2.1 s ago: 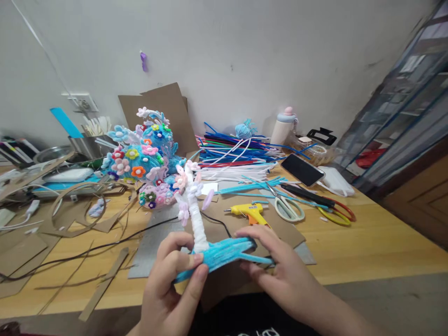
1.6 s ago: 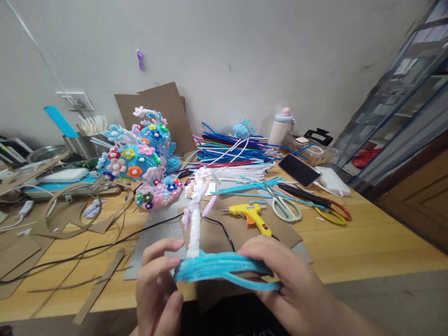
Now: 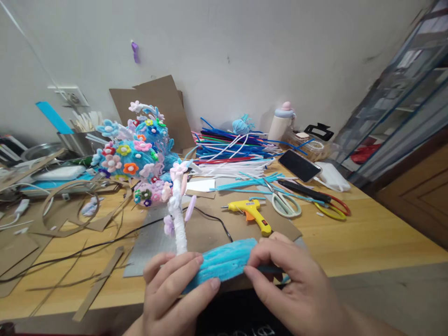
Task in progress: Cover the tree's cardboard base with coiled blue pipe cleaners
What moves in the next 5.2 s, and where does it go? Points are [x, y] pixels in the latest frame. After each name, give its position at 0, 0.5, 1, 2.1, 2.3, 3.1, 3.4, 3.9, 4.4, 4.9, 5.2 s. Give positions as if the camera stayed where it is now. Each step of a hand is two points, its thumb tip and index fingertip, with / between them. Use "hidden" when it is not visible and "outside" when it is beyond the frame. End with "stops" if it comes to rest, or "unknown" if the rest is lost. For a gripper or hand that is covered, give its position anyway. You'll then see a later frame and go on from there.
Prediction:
pipe cleaner tree with blue-wrapped cardboard base: [212, 262] [212, 260] [212, 245] [212, 255] [212, 254] [212, 254] [214, 256] [210, 254] [205, 253] [207, 250] [209, 251]
light blue pipe cleaner: [242, 270] [237, 262] [227, 242] [229, 255] [229, 254] [228, 258] [225, 259] [225, 257] [226, 252] [227, 251] [226, 255]
left hand: [193, 285]/[213, 285] [190, 279]/[209, 281] [194, 268]/[211, 245] [210, 282]/[231, 264] [212, 283]/[231, 263] [221, 251]/[215, 261] [205, 251]/[219, 254] [190, 250]/[212, 247] [165, 255]/[186, 248] [172, 262]/[183, 258] [190, 273]/[204, 258]
right hand: [251, 264]/[255, 281] [245, 255]/[241, 248] [233, 238]/[223, 234] [232, 250]/[223, 247] [232, 253]/[223, 251] [229, 254]/[219, 251] [231, 254]/[220, 249] [232, 249]/[221, 246] [233, 245]/[223, 243] [233, 246]/[223, 243] [231, 250]/[222, 247]

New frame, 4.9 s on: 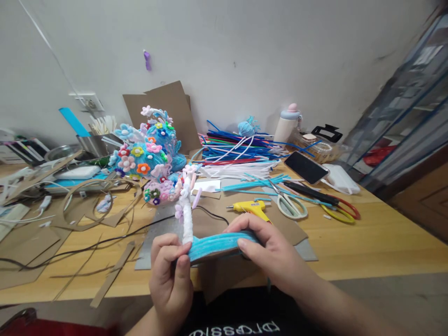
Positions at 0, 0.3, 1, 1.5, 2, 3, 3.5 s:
pipe cleaner tree with blue-wrapped cardboard base: [214, 245] [215, 246] [225, 246] [223, 251] stops
yellow hot glue gun: [253, 209] [253, 209] [253, 209] [253, 209] [253, 209] [253, 209] [301, 198]
light blue pipe cleaner: [232, 247] [231, 250] [250, 251] [261, 259] [243, 276] [260, 261] [254, 294]
left hand: [181, 255]/[191, 252] [198, 265]/[211, 251] [208, 262]/[230, 255] [202, 266]/[222, 263] [199, 273]/[211, 273] [201, 270]/[223, 268] [207, 271]/[223, 271]
right hand: [238, 243]/[229, 239] [236, 245]/[228, 243] [259, 272]/[248, 248] [323, 236]/[308, 250] [263, 290]/[250, 299] [259, 220]/[258, 210] [288, 214]/[282, 211]

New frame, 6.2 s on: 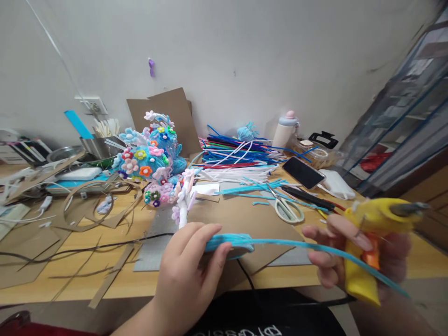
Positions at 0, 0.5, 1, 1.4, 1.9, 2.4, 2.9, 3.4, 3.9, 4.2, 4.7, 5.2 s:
yellow hot glue gun: hidden [330, 201] [357, 208] [343, 221] [389, 264] [329, 201] [272, 229] [266, 221] [257, 217] [251, 215] [250, 216] [257, 214]
light blue pipe cleaner: [308, 246] [275, 225] [271, 249] [248, 251] [287, 239] [303, 241] [296, 247] [306, 245] [305, 222] [309, 216] stops
left hand: [220, 245]/[221, 230] [212, 235]/[219, 243] [224, 241]/[216, 243] [208, 231]/[211, 246] [220, 240]/[211, 243] [203, 228]/[215, 233] [200, 224]/[214, 230] [203, 236]/[204, 240] [199, 230]/[200, 235] [196, 227]/[198, 234] [195, 225]/[201, 227] [195, 226]/[202, 227]

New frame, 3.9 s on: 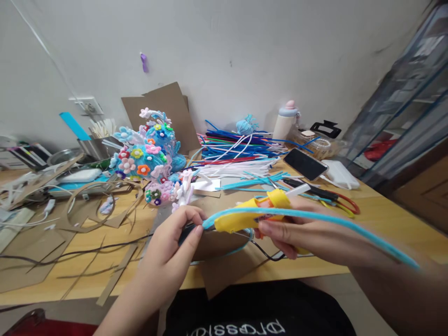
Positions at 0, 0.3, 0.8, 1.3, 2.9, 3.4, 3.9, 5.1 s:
pipe cleaner tree with blue-wrapped cardboard base: [212, 242] [212, 242] [212, 242] [213, 241] [211, 237] [211, 236] [211, 236] [215, 230]
yellow hot glue gun: [258, 211] [251, 210] [251, 210] [258, 208] hidden hidden [288, 211] [269, 207]
light blue pipe cleaner: [308, 215] [312, 208] [312, 204] [312, 207] [288, 207] [282, 205] [282, 202] [259, 242]
left hand: [199, 227]/[201, 232] [197, 224]/[198, 231] [195, 222]/[201, 224] [195, 223]/[202, 224] [190, 218]/[195, 219] [189, 216]/[195, 216] [190, 216]/[194, 215] [194, 240]/[205, 235]
right hand: [254, 222]/[269, 245] [245, 224]/[266, 247] [243, 222]/[249, 240] [249, 221]/[273, 246] unknown

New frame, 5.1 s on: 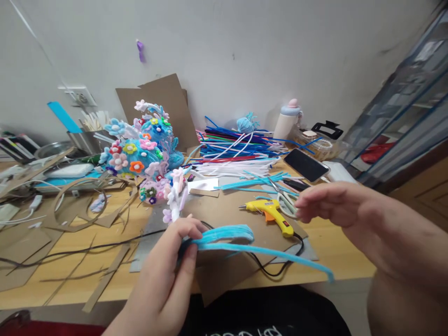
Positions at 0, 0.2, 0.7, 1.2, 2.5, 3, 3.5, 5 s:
pipe cleaner tree with blue-wrapped cardboard base: [214, 235] [217, 238] [229, 252] [229, 254] [227, 253] stops
light blue pipe cleaner: [262, 251] [258, 253] [246, 271] [247, 264] [253, 260] [251, 258] [249, 259] hidden
left hand: [190, 246]/[203, 241] [200, 257]/[215, 247] [210, 273]/[229, 265] [222, 275]/[245, 279] unknown
right hand: [333, 210]/[301, 206] [276, 280]/[263, 240] [261, 272]/[263, 288] [257, 260]/[264, 280] [265, 257]/[270, 270] [263, 253]/[266, 265] [257, 254]/[261, 255] [241, 259]/[233, 251]

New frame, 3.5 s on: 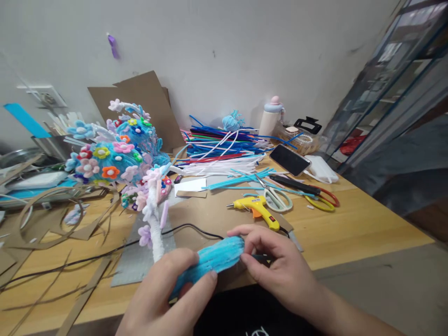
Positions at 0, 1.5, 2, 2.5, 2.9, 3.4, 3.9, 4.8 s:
pipe cleaner tree with blue-wrapped cardboard base: [208, 259] [208, 258] [187, 264] [186, 275] [197, 275] [189, 278] [182, 280] [198, 281]
left hand: [178, 288]/[206, 282] [207, 288]/[213, 273] unknown
right hand: [241, 255]/[244, 256] [224, 263]/[215, 255] [225, 262]/[216, 253] [231, 271]/[222, 259] [231, 279]/[221, 266] [230, 275]/[220, 264] [231, 278]/[220, 266] [230, 286]/[218, 271]

